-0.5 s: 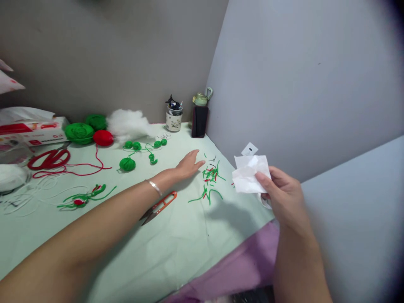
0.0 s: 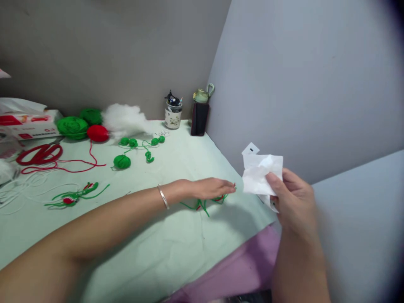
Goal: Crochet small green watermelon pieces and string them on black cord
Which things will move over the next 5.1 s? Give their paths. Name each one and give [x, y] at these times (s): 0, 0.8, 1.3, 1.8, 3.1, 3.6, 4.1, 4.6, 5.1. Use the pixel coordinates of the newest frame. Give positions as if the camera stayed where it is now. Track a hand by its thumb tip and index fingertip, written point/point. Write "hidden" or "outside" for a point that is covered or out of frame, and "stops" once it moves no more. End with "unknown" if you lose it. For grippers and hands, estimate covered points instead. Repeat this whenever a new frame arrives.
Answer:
white tissue: [262, 174] [217, 158] [195, 156] stops
bunch of green and red yarn scraps: [211, 185] [218, 199] [222, 202] [218, 200] hidden hidden hidden hidden hidden
yellow crochet hook: hidden hidden [211, 167] [164, 188] [156, 205] [165, 231] [197, 195] [220, 170] [220, 170]
thin metal needle: hidden [121, 197] [121, 197] [121, 197] [121, 197] [121, 197] [121, 197] [124, 203] [126, 210]
right hand: [267, 174]/[263, 171] [222, 156]/[221, 159] [203, 158]/[199, 160] [212, 199]/[214, 182] unknown

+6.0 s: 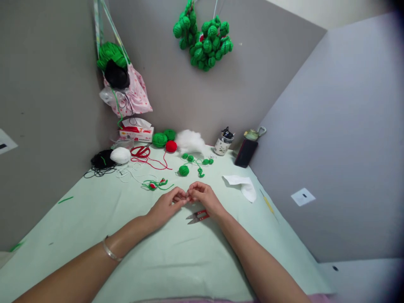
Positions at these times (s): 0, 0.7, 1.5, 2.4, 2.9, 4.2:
thin metal needle: [188, 197] [185, 196] [197, 187] hidden hidden hidden
left hand: [187, 200]/[188, 198] [184, 199]/[182, 202] [187, 206]/[188, 209] [164, 181]/[164, 179] [139, 170]/[139, 172] [113, 184]/[108, 187]
right hand: [190, 192]/[189, 192] [186, 192]/[186, 194] [196, 181]/[196, 184] [169, 173]/[172, 172] [172, 177]/[174, 182] [181, 193]/[182, 196]

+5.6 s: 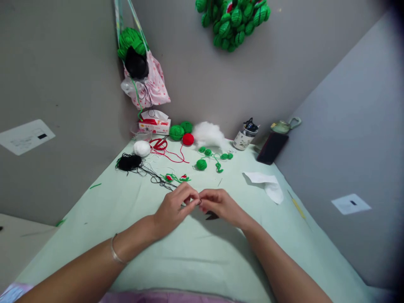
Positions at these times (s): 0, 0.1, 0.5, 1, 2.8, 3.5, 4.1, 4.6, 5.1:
black yarn bundle: [129, 162] [127, 162] [135, 162] [127, 159] [125, 161] [155, 188] [158, 187] [154, 184] [149, 183]
left hand: [197, 199]/[197, 201] [198, 200]/[198, 187] [148, 162]/[149, 162] [129, 164]/[128, 166] [117, 149]/[119, 147] [153, 172]/[157, 171] [131, 167]/[130, 169] [190, 193]/[192, 187] [182, 183]/[182, 182]
right hand: [200, 204]/[196, 206] [208, 192]/[205, 194] [199, 196]/[197, 199] [219, 183]/[220, 189] [342, 173]/[350, 190] [253, 179]/[254, 174] [237, 178]/[236, 177] [191, 204]/[189, 198] [228, 174]/[226, 181]

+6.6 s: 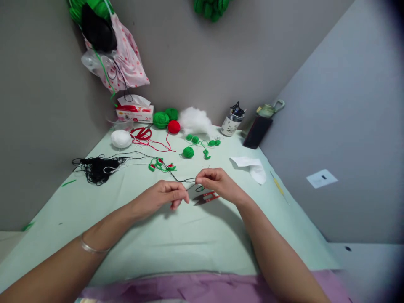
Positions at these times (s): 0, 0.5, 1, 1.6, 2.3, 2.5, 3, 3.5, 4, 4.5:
left hand: [187, 190]/[187, 201] [154, 128]/[158, 141] [188, 172]/[193, 175] [187, 181]/[196, 172] [186, 182]/[196, 173] stops
right hand: [197, 180]/[198, 187] [213, 167]/[208, 169] [207, 171]/[204, 173] [197, 174]/[199, 174] [200, 173]/[200, 175] [203, 170]/[206, 172] [193, 176]/[193, 181] stops

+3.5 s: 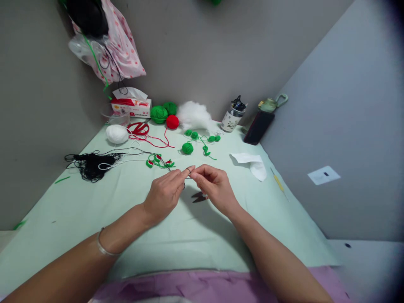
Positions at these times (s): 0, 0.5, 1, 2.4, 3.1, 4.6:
left hand: [184, 181]/[195, 167] [183, 181]/[195, 166] [182, 181]/[194, 168] [187, 173]/[186, 172] [182, 175]/[179, 176] [191, 181]/[193, 187]
right hand: [191, 173]/[192, 180] [191, 174]/[192, 180] [191, 173]/[192, 179] [190, 176]/[190, 180] [197, 170]/[195, 173] [239, 145]/[240, 147]

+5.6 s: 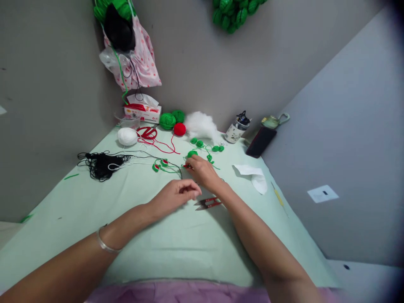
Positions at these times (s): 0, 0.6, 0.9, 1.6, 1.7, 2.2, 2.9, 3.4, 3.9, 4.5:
black yarn bundle: [100, 165] [106, 167] stops
thin metal needle: hidden hidden hidden [201, 175] [199, 179] [199, 186] hidden hidden hidden hidden
small crocheted watermelon slice: [187, 166] [197, 197] [206, 201] [194, 180] [193, 180] [193, 180] [198, 183] stops
left hand: [199, 192]/[199, 195] [200, 192]/[193, 189] [205, 202]/[196, 197] [194, 178]/[193, 177] [192, 176]/[191, 175] [193, 177]/[191, 177] [195, 180]/[196, 178] [196, 183]/[196, 179] [182, 166]/[181, 168] [195, 181]/[195, 179]
right hand: [189, 168]/[185, 168] [199, 187]/[198, 195] [205, 182]/[205, 190] [209, 181]/[206, 179] [205, 185]/[204, 187] [205, 188]/[203, 193] [203, 185]/[199, 186] [201, 183]/[200, 186] [203, 180]/[202, 184] [200, 183]/[199, 186]

